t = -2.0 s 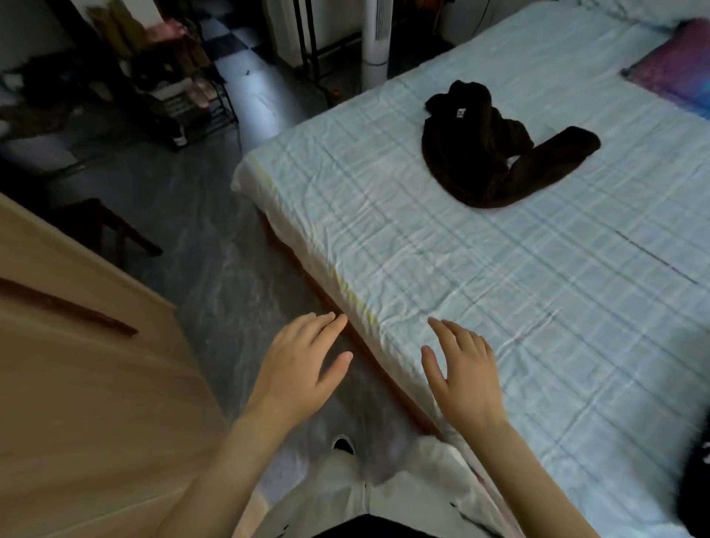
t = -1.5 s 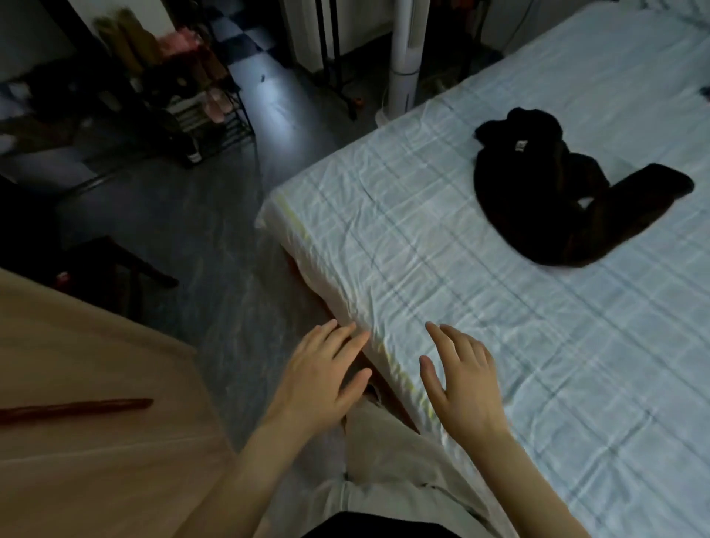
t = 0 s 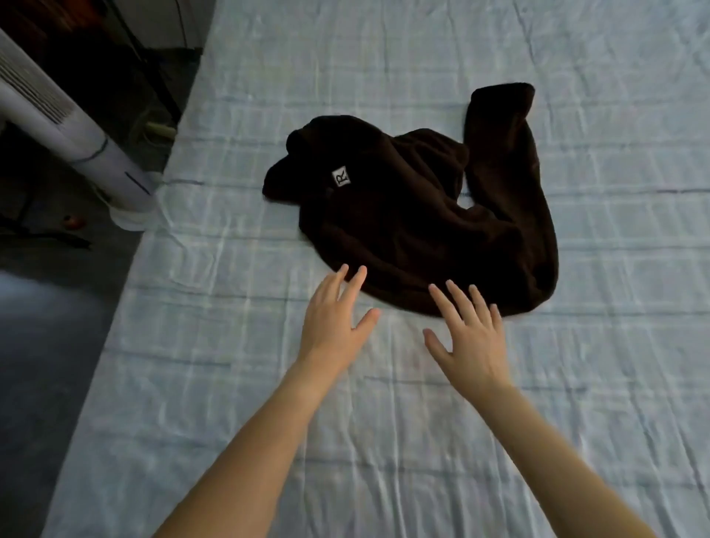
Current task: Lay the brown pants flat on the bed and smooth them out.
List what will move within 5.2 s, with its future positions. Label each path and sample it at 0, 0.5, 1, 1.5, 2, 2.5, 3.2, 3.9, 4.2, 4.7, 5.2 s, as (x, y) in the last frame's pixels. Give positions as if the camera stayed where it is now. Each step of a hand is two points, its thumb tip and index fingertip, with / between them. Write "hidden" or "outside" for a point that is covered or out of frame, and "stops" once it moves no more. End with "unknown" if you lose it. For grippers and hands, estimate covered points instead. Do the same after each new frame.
dark brown pants: (422, 216) (422, 216) (425, 225) (393, 334) (360, 451) (349, 470) (400, 371) outside (613, 534) (681, 537) outside
left hand: (377, 308)/(362, 266) (384, 294)/(378, 260) (364, 305)/(364, 294) (325, 460)/(328, 439) outside outside/(364, 489) (498, 339)/(491, 307) outside outside outside outside
right hand: (425, 329)/(435, 286) (416, 312)/(422, 280) (435, 329)/(436, 316) (412, 481)/(410, 454) outside (441, 511)/(450, 463) (524, 345)/(537, 312) outside outside outside outside

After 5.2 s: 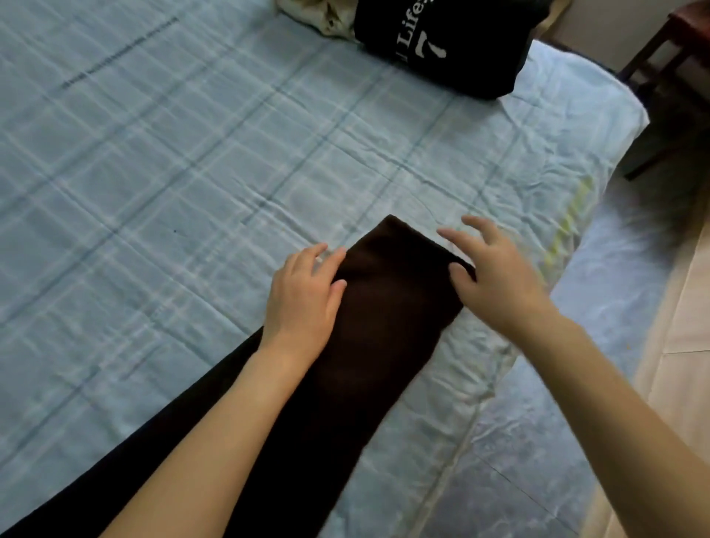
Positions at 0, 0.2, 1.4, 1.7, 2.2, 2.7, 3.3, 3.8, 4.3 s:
dark brown pants: (305, 399) (275, 429) (275, 429) outside outside outside outside outside outside
left hand: (337, 284)/(336, 254) (347, 319)/(334, 279) outside outside outside outside outside outside outside
right hand: (450, 269)/(435, 236) (371, 292)/(370, 253) outside outside outside outside outside outside (41, 312)/(37, 266)

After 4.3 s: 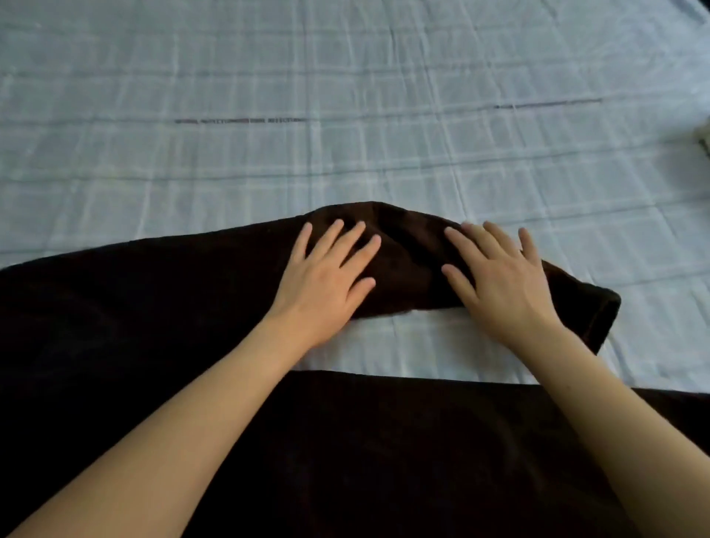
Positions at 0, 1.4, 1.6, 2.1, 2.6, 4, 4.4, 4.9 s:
dark brown pants: (288, 388) (445, 322) (445, 322) (410, 389) (387, 384) (154, 399) (164, 354) (129, 370)
left hand: (368, 277)/(369, 240) (543, 271)/(536, 243) (514, 276)/(513, 245) (429, 321)/(443, 288) (441, 310)/(439, 275) (16, 286)/(12, 256) (38, 223)/(25, 211) outside/(5, 349)
right hand: (447, 265)/(452, 231) (599, 254)/(601, 222) (551, 264)/(556, 235) (526, 319)/(511, 293) (527, 297)/(514, 264) (180, 269)/(165, 236) (197, 212)/(188, 199) (62, 388)/(83, 333)

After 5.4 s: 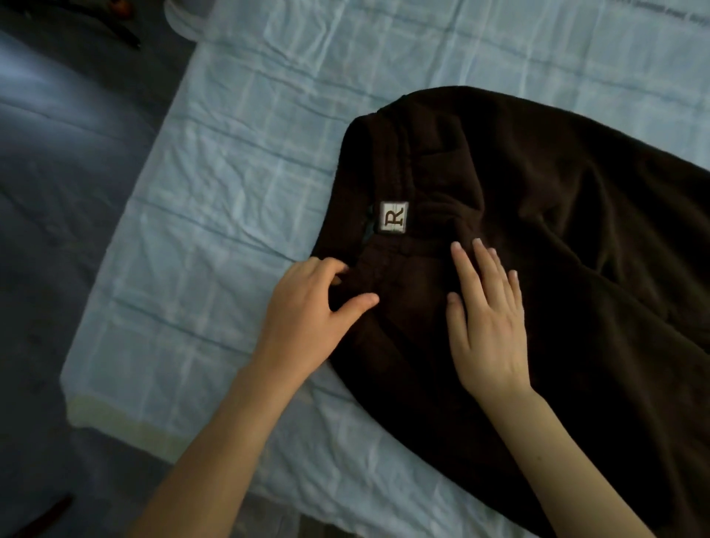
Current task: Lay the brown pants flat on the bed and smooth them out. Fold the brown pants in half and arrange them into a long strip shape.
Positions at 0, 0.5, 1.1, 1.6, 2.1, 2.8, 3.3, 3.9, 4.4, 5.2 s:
dark brown pants: (544, 311) (501, 317) (459, 308) (517, 324) (517, 324) (571, 333) (694, 468) (606, 450) (599, 448) (563, 429)
left hand: (371, 290)/(346, 281) (306, 359)/(300, 337) (263, 362)/(255, 360) (342, 343)/(338, 295) (413, 274)/(409, 237) (557, 153)/(547, 142) (540, 402)/(559, 367) (448, 472)/(448, 458) (452, 484)/(441, 460) (520, 424)/(532, 374)
right hand: (457, 291)/(462, 244) (401, 309)/(404, 264) (399, 310)/(405, 263) (382, 322)/(381, 275) (478, 276)/(481, 237) outside outside outside/(671, 520) outside/(650, 529) (592, 434)/(610, 387)

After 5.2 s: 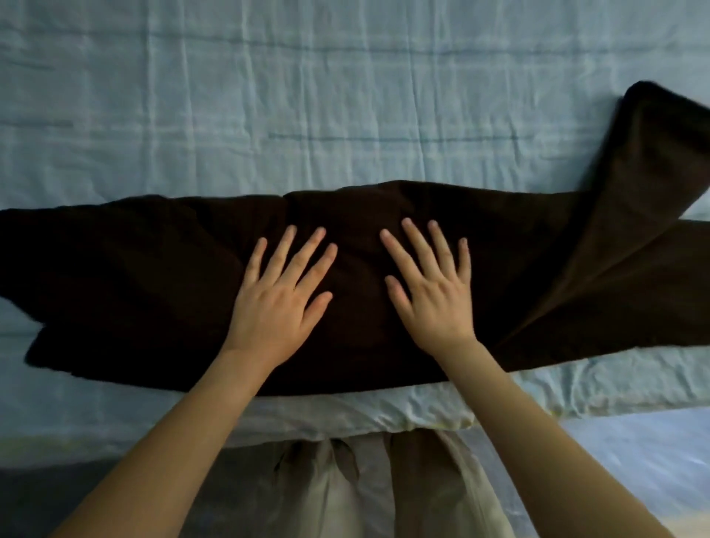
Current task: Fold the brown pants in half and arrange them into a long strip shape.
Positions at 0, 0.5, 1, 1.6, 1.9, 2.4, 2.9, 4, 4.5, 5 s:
dark brown pants: (366, 283) (446, 282) (516, 281) (516, 280) (516, 280) (584, 290) (588, 278) (554, 291) (445, 297) (354, 287)
left hand: (326, 292)/(327, 247) (588, 241)/(595, 209) (633, 320)/(665, 297) (647, 314)/(653, 276) (698, 313)/(704, 278) outside (661, 268)/(667, 230) outside (669, 286)/(677, 199) (189, 320)/(160, 215)
right hand: (389, 277)/(388, 232) (614, 210)/(597, 190) (695, 313)/(692, 286) outside outside outside outside outside outside (227, 312)/(229, 211)

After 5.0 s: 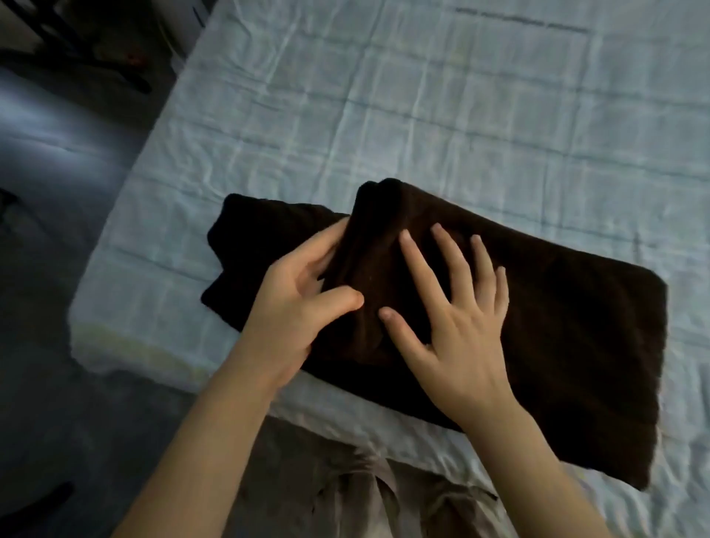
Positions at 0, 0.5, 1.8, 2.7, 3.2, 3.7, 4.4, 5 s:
dark brown pants: (466, 322) (380, 311) (379, 303) (384, 295) (241, 263) (244, 255) (284, 266) (283, 265)
left hand: (359, 299)/(366, 223) (221, 271)/(200, 214) (405, 303)/(409, 260) (502, 339)/(453, 224) (212, 283)/(206, 209) (153, 256)/(155, 212) (220, 258)/(207, 211) (247, 260)/(243, 203)
right hand: (385, 303)/(408, 233) (244, 280)/(263, 228) (501, 330)/(525, 286) (490, 338)/(506, 262) (216, 300)/(275, 196) (242, 248)/(237, 185) (265, 257)/(264, 210) (296, 297)/(351, 247)

